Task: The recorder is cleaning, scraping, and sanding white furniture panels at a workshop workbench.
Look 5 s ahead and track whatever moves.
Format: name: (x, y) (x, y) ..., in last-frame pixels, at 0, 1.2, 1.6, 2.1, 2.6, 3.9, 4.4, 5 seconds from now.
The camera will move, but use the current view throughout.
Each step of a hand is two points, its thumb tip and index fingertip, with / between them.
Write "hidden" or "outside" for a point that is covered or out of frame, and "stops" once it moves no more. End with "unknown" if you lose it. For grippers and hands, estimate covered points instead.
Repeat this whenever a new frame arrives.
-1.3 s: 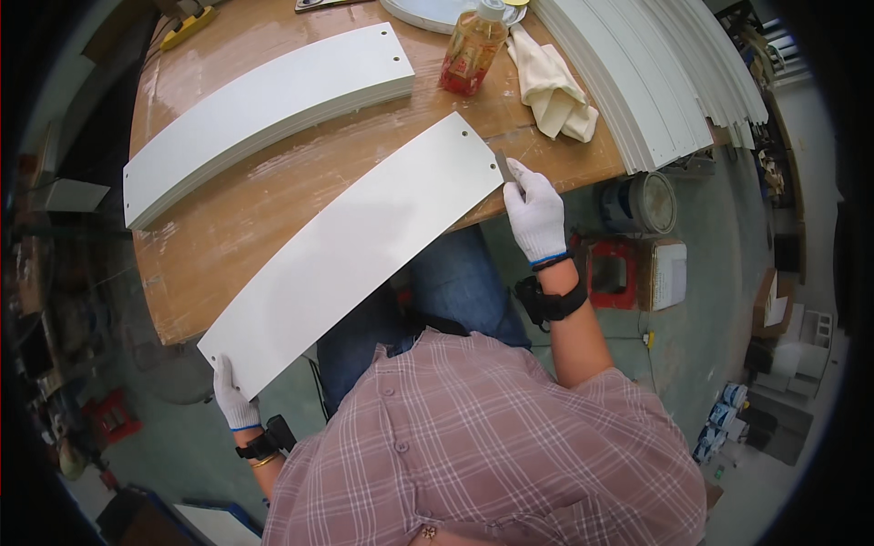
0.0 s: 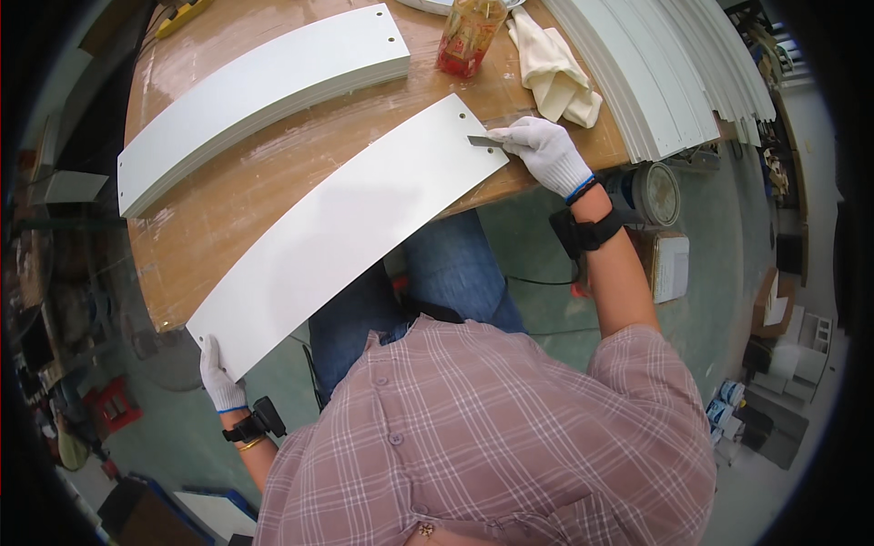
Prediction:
curved white panel with end holes: (352, 225) (354, 217) (348, 227) (343, 234) (327, 235) (307, 246) (310, 248) (303, 252)
small metal scraper blade: (483, 141) (420, 151) (329, 167) (434, 114) (194, 302) hidden hidden (254, 366)
left hand: (208, 338)/(216, 328) (221, 325)/(227, 314) (227, 324)/(231, 309) (234, 329)/(237, 313) (235, 329)/(238, 309) (238, 324)/(240, 304) (223, 341)/(242, 303) (223, 343)/(237, 302)
right hand: (510, 149)/(493, 137) (442, 178)/(426, 149) (350, 179)/(336, 160) (432, 129)/(430, 108) (225, 314)/(205, 297) (227, 303)/(208, 296) (233, 305)/(210, 304) (269, 349)/(249, 352)

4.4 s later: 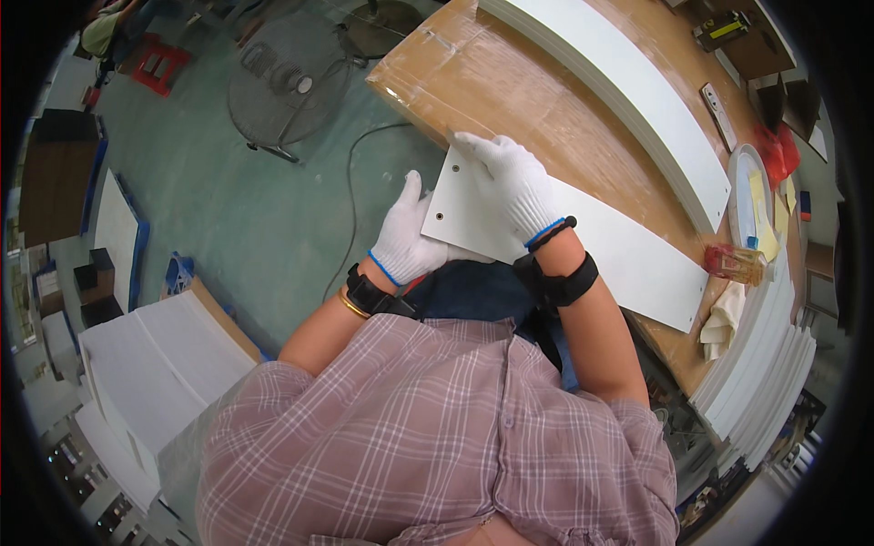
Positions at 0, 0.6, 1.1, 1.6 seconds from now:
curved white panel with end holes: (591, 242) (576, 231) (577, 226) (583, 236)
small metal scraper blade: hidden (422, 227) (517, 230) (478, 220)
left hand: (415, 171)/(477, 179) (402, 170)/(469, 171) (417, 162)/(466, 170) (454, 161)/(450, 179)
right hand: (479, 174)/(461, 143) (459, 237)/(434, 213) (541, 265)/(526, 234) (490, 253)/(486, 221)

